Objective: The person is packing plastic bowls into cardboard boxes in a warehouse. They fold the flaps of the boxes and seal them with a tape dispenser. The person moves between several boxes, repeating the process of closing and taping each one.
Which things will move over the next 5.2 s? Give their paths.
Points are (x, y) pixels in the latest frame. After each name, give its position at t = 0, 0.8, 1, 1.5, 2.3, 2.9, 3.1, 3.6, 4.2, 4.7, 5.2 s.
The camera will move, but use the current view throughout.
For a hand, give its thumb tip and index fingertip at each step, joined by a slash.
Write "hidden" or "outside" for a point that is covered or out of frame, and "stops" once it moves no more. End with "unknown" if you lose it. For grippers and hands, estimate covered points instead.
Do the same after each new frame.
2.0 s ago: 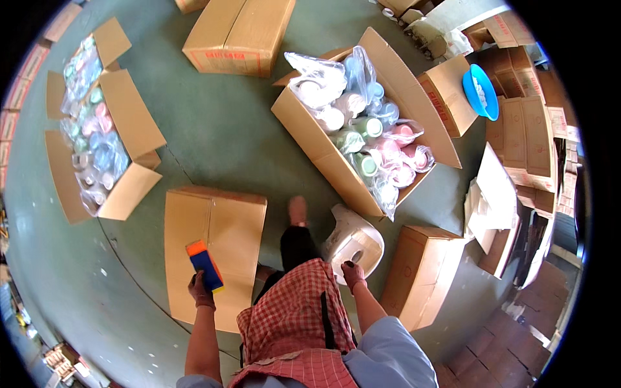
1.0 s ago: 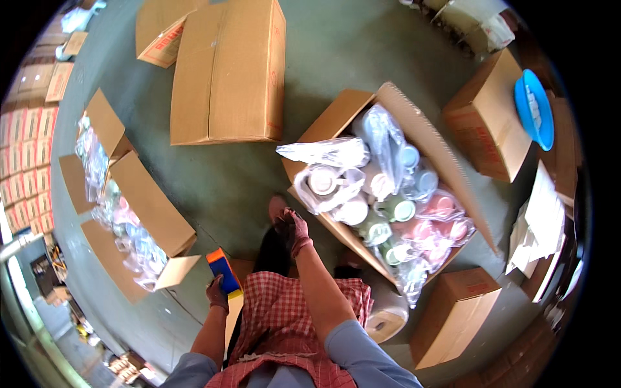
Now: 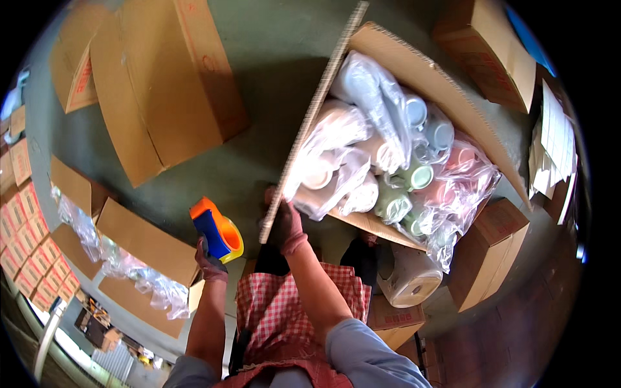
blue and orange tape dispenser: (216, 231) (342, 177) (311, 164) (317, 159) (385, 147) (398, 105) (360, 150) (362, 140) (383, 200) (393, 205) (505, 102)
cardboard box of bagged plasticware: (388, 160) (401, 167) (412, 174) (417, 175) (456, 203) (406, 164) (414, 173) (423, 187) (420, 177) (426, 183) (465, 201)
left hand: (199, 240)/(204, 229) (331, 187)/(325, 183) (301, 174)/(296, 166) (315, 168)/(297, 156) (378, 156)/(371, 143) (395, 118)/(378, 98) (353, 156)/(345, 146) (353, 134)/(345, 128) (375, 209)/(366, 193) (385, 211)/(376, 195) (507, 118)/(493, 91)
right hand: (285, 196)/(275, 197) (456, 196)/(456, 189) (457, 255)/(458, 254) (420, 267)/(415, 267) (460, 282)/(461, 279) (436, 256)/(437, 252) (445, 257)/(441, 252) (455, 281)/(447, 280) (533, 224)/(534, 215) (451, 220)/(460, 215) (449, 219)/(458, 213)

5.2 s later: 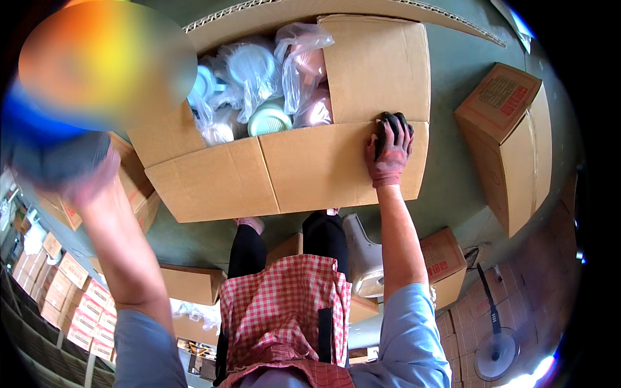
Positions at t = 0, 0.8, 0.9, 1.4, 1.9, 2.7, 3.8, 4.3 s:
blue and orange tape dispenser: (63, 92) (272, 122) (271, 122) (274, 125) (268, 133) (277, 141) (430, 147) (112, 210)
cardboard box of bagged plasticware: (281, 121) (296, 126) (293, 126) (288, 133) (286, 132) (296, 133) stops
left hand: (64, 106)/(80, 75) (257, 132)/(251, 134) (258, 131)/(252, 133) (259, 140)/(250, 144) (256, 148)/(246, 149) (266, 159)/(254, 138) (421, 165)/(400, 140) (112, 224)/(99, 209)
right hand: (377, 137)/(385, 121) (411, 166)/(414, 152) (413, 165)/(416, 150) (374, 24)/(386, 17) (365, 30)/(377, 30) (312, 122)/(313, 130) (454, 127)/(444, 127) (479, 132)/(481, 131)

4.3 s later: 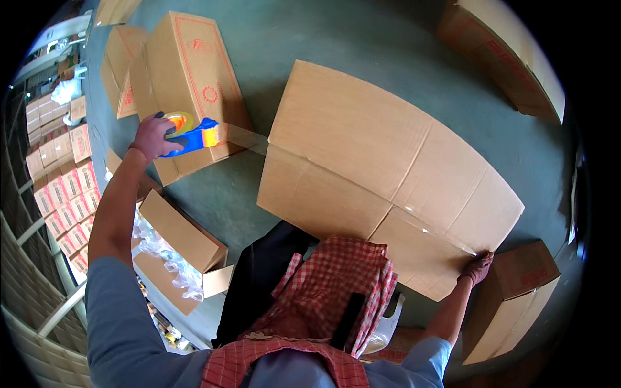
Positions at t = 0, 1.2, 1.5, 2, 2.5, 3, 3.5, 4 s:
blue and orange tape dispenser: (190, 135) (294, 138) (284, 136) (230, 261) (229, 321) (220, 320) (252, 320) (223, 323)
left hand: (183, 147)/(178, 125) (282, 149)/(280, 143) (276, 146)/(274, 141) (224, 263)/(231, 261) (229, 327)/(230, 323) (214, 322)/(224, 317) (250, 323)/(253, 318) (221, 324)/(225, 321)
right hand: (490, 249)/(492, 250) (371, 174)/(390, 153) (433, 213)/(456, 203) (406, 212)/(411, 211) (214, 178)/(220, 175) (166, 155)/(167, 153) (139, 219)/(141, 216) (157, 247)/(161, 245)

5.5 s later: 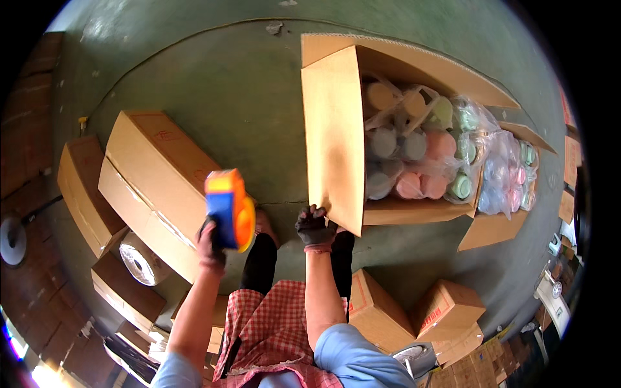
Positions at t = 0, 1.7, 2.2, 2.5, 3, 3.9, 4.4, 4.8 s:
blue and orange tape dispenser: (229, 210) (273, 115) (376, 70) (430, 67) (406, 192) (303, 120) (295, 128) (333, 123)
cardboard box of bagged plasticware: (398, 141) (344, 139) (344, 143) (358, 138) (343, 136) (354, 120) (349, 127) (344, 135)
left hand: (214, 222)/(218, 218) (268, 121)/(261, 124) (360, 72)/(359, 61) (420, 66)/(415, 61) (402, 202)/(400, 183) (298, 127)/(286, 125) (285, 132)/(282, 135) (325, 126)/(317, 129)
right hand: (335, 215)/(323, 212) (365, 242)/(361, 240) (401, 257)/(400, 243) (379, 235)/(385, 228) (383, 247)/(377, 243) (423, 208)/(414, 204) (484, 178)/(469, 169) (400, 190)/(417, 177)

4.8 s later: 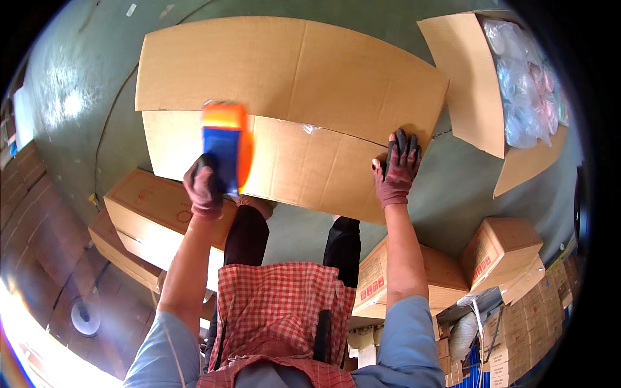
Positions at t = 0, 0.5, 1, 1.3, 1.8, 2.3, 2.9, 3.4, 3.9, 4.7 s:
blue and orange tape dispenser: (226, 148) (303, 141) (331, 157) (390, 160) (388, 160) (288, 140) (93, 132) (93, 142) (146, 120) (167, 109)
cardboard box of bagged plasticware: (286, 118) (285, 119) (298, 114) (289, 119) (289, 119) (289, 119) (289, 119) (280, 121) (267, 116) (273, 121)
left hand: (210, 167)/(217, 163) (292, 163)/(280, 140) (315, 178)/(300, 152) (390, 165)/(372, 142) (390, 170)/(372, 146) (279, 157)/(264, 135) (80, 147)/(79, 133) (87, 158)/(81, 147) (148, 123)/(141, 125) (152, 114)/(153, 118)
right hand: (377, 160)/(393, 137) (377, 153)/(381, 139) (378, 154)/(367, 155) (436, 174)/(429, 173) (408, 157)/(399, 156) (423, 197)/(419, 189) (237, 171)/(237, 160) (282, 25)/(298, 12) (281, 38)/(291, 21) (293, 113)/(287, 119)

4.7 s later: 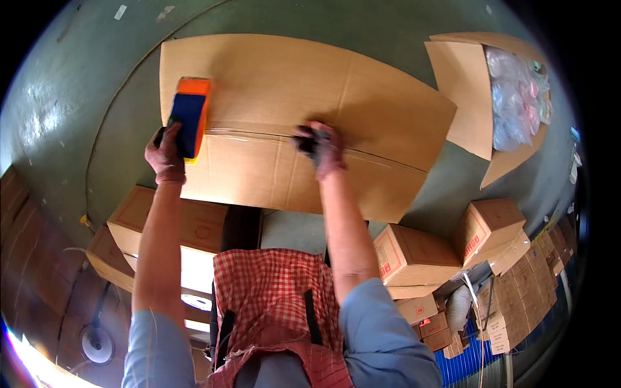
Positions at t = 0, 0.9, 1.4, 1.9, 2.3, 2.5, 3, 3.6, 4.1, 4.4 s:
blue and orange tape dispenser: (190, 118) (203, 227) (213, 236) (353, 229) (492, 125) (512, 95) (497, 94) (478, 86) stops
cardboard box of bagged plasticware: (296, 131) (270, 114) (233, 132) stops
cardboard box of bagged plasticware: (500, 102) (500, 102) (500, 102) (517, 94) (549, 106) hidden hidden hidden hidden hidden
left hand: (174, 124)/(174, 128) (183, 240)/(186, 233) (193, 249)/(195, 240) (338, 244)/(332, 235) (492, 133)/(483, 132) (509, 100)/(502, 101) (500, 101)/(489, 102) (485, 95)/(471, 94) stops
right hand: (316, 123)/(308, 129) (343, 194)/(356, 187) (382, 179)/(381, 181) (433, 135)/(426, 133) (504, 135)/(501, 128) (499, 122)/(496, 123) (502, 122)/(499, 122) (557, 110)/(550, 101) (549, 102)/(545, 103) (554, 124)/(549, 128)

